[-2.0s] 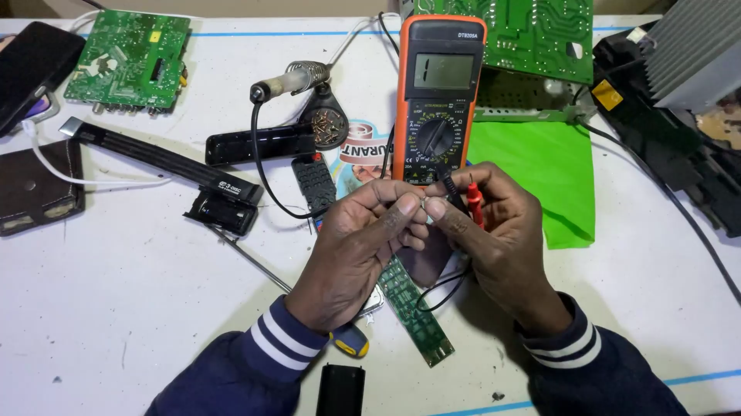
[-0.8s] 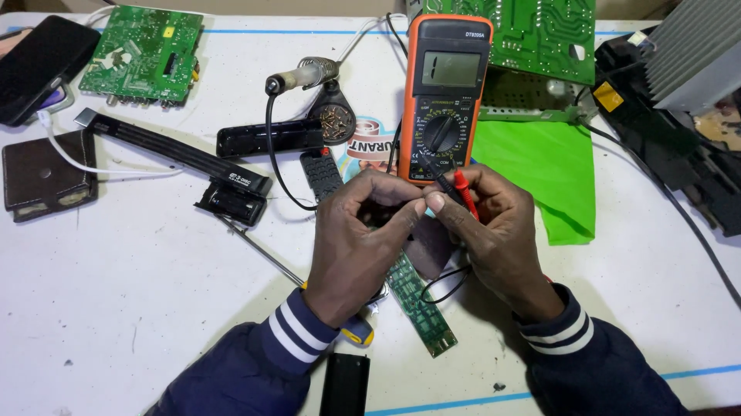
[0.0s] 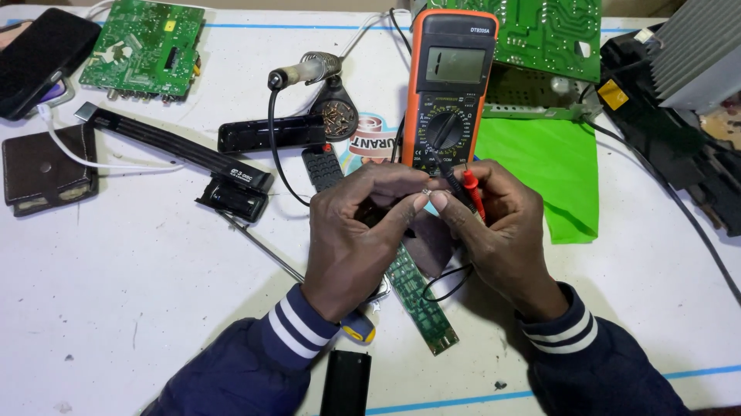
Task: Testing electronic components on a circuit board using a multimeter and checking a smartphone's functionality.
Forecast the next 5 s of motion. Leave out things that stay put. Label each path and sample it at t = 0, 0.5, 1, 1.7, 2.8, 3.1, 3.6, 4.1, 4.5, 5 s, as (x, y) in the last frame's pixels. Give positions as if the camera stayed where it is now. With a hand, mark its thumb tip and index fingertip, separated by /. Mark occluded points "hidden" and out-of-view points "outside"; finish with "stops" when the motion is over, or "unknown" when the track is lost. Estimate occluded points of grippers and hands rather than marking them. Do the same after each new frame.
red multimeter probe: (475, 194) (476, 200) (478, 201) (462, 206) (487, 192) (478, 191) (474, 187) (465, 193) (465, 195) (460, 204)
black multimeter probe: (459, 191) (455, 191) (458, 195) (435, 196) (468, 185) (459, 184) (456, 180) (434, 188) (433, 191) (431, 198)
tiny electronic component: (427, 193) (428, 197) (430, 199) (409, 174) (420, 177) (432, 189) (431, 190) (415, 174) (418, 178) (417, 180)
left hand: (428, 194)/(425, 182) (430, 200)/(426, 176) (433, 200)/(425, 178) (411, 185)/(401, 168) (417, 185)/(418, 160) (428, 196)/(431, 166) (430, 196)/(435, 183) (412, 182)/(415, 168) stops
right hand: (435, 198)/(449, 185) (438, 201)/(452, 190) (439, 199)/(456, 198) (435, 204)/(440, 207) (452, 192)/(461, 185) (441, 192)/(441, 191) (443, 188)/(450, 189) (443, 193)/(439, 206) (443, 195)/(442, 209) (436, 203)/(439, 214)

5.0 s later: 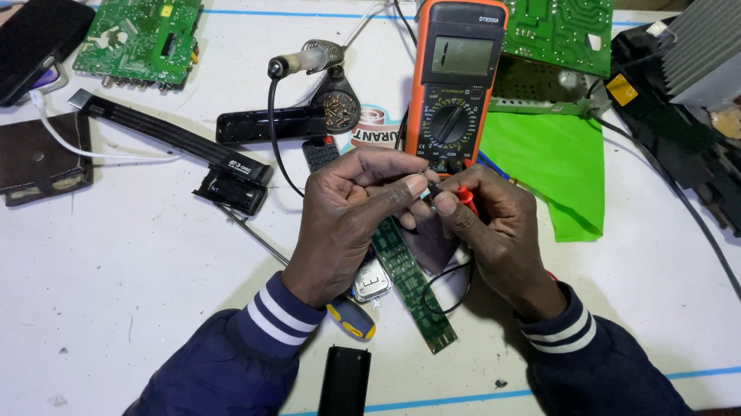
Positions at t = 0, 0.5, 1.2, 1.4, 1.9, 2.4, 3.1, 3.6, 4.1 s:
red multimeter probe: (467, 200) (471, 202) (449, 196) (472, 184) (449, 195) (444, 193) (461, 185) (514, 190) (496, 190)
black multimeter probe: (437, 193) (436, 191) (432, 190) (443, 212) (439, 210) (437, 210) (441, 214) stops
left hand: (419, 180)/(422, 166) (421, 182)/(424, 169) (415, 178)/(407, 147) stops
right hand: (442, 198)/(444, 210) (439, 200)/(443, 199) (447, 205)/(433, 183) (475, 189)/(453, 175) (445, 199)/(437, 168) (442, 199)/(434, 168) (454, 192)/(453, 146) (489, 187)/(484, 136) (461, 189)/(458, 171)

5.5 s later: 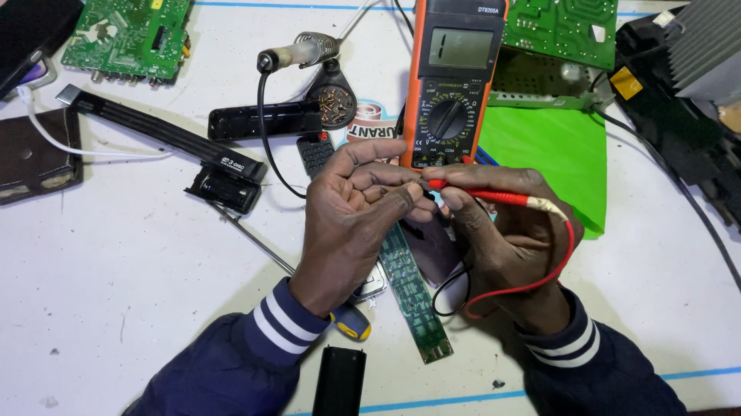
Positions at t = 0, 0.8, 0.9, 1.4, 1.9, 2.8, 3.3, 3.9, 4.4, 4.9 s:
red multimeter probe: (486, 195) (480, 198) (479, 197) (480, 197) (481, 196) (485, 196) (485, 196) (467, 202) (489, 216) (491, 225)
black multimeter probe: (440, 215) (441, 215) (440, 215) (440, 216) (441, 216) (440, 216) (440, 216) (433, 209) (435, 187) (430, 193)
left hand: (417, 188)/(403, 149) (416, 188)/(402, 148) (417, 186)/(402, 148) (416, 187)/(402, 148) (415, 187)/(401, 147) (416, 186)/(399, 146) (416, 186)/(399, 146) (404, 173)/(400, 156) stops
right hand: (451, 189)/(455, 178) (446, 194)/(456, 187) (446, 195)/(455, 186) (449, 194)/(457, 186) (449, 195)/(455, 184) (449, 192)/(461, 182) (450, 194)/(459, 185) (432, 195)/(427, 179) (437, 194)/(448, 179) (436, 201)/(445, 189)

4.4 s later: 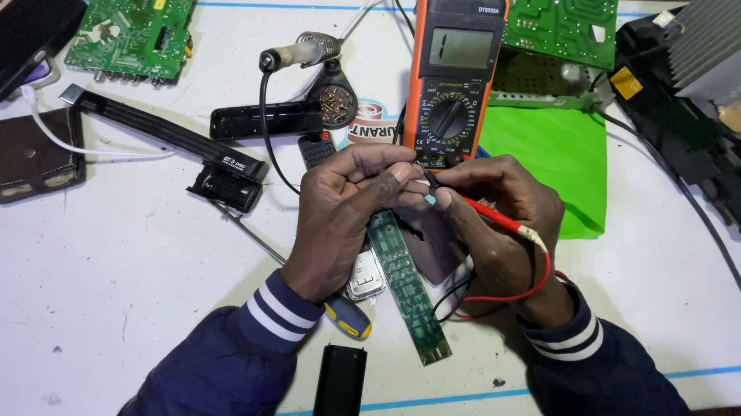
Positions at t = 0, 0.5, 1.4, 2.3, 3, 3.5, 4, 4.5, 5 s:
red multimeter probe: (489, 214) (491, 223) (488, 223) (488, 223) (490, 226) (480, 217) (499, 185) (486, 193) (484, 196)
black multimeter probe: (435, 185) (430, 191) (431, 189) (430, 188) (429, 191) (428, 193) (441, 219) stops
left hand: (405, 171)/(411, 156) (403, 175)/(404, 146) (410, 173)/(414, 158) (412, 176)/(412, 157) (413, 177)/(411, 157) (412, 177)/(411, 157) (420, 182)/(418, 165) stops
right hand: (437, 192)/(448, 177) (437, 199)/(445, 187) (436, 197)/(444, 182) (435, 197)/(443, 182) (432, 200)/(441, 184) (436, 198)/(441, 179) (461, 177)/(474, 167) (444, 190)/(462, 175) (444, 193)/(462, 179)

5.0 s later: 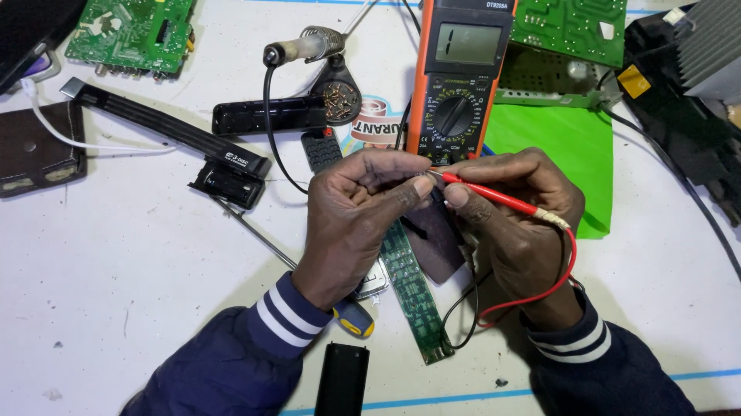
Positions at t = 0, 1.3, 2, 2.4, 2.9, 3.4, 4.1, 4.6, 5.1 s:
red multimeter probe: (491, 194) (490, 196) (487, 193) (492, 190) (486, 198) (498, 199) (498, 206) (504, 201) (473, 198)
black multimeter probe: (447, 216) (447, 218) (430, 188) (447, 176) (457, 179) (466, 179) (466, 186) (472, 183) (452, 206)
tiny electronic component: (428, 173) (428, 174) (419, 164) (421, 163) (432, 177) (439, 180) (435, 182) (441, 184) hidden
left hand: (430, 184)/(426, 165) (430, 184)/(428, 165) (416, 173)/(412, 157) (416, 170)/(418, 155) (427, 182)/(425, 178) (441, 188)/(442, 177) (436, 192)/(432, 175) (435, 189)/(428, 160) (422, 183)/(407, 142)
right hand: (450, 191)/(469, 177) (449, 194)/(470, 181) (425, 207)/(442, 164) (442, 190)/(450, 162) (442, 189)/(449, 170) (445, 184)/(458, 174) (446, 194)/(453, 183) (454, 188)/(461, 173) (461, 218)/(441, 168)

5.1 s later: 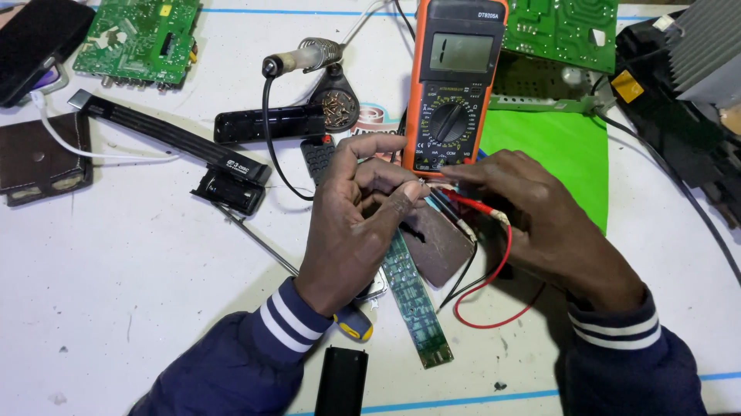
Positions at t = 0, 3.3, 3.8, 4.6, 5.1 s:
black smartphone: (35, 46) outside (40, 116) outside (16, 124)
left hand: (418, 188)/(403, 148) outside (4, 114)/outside (88, 106)/(101, 94) (8, 132)/outside
right hand: (458, 222)/(438, 174) (417, 215)/(419, 211) (417, 217)/(421, 214) (415, 219)/(419, 219) (420, 216)/(433, 214)

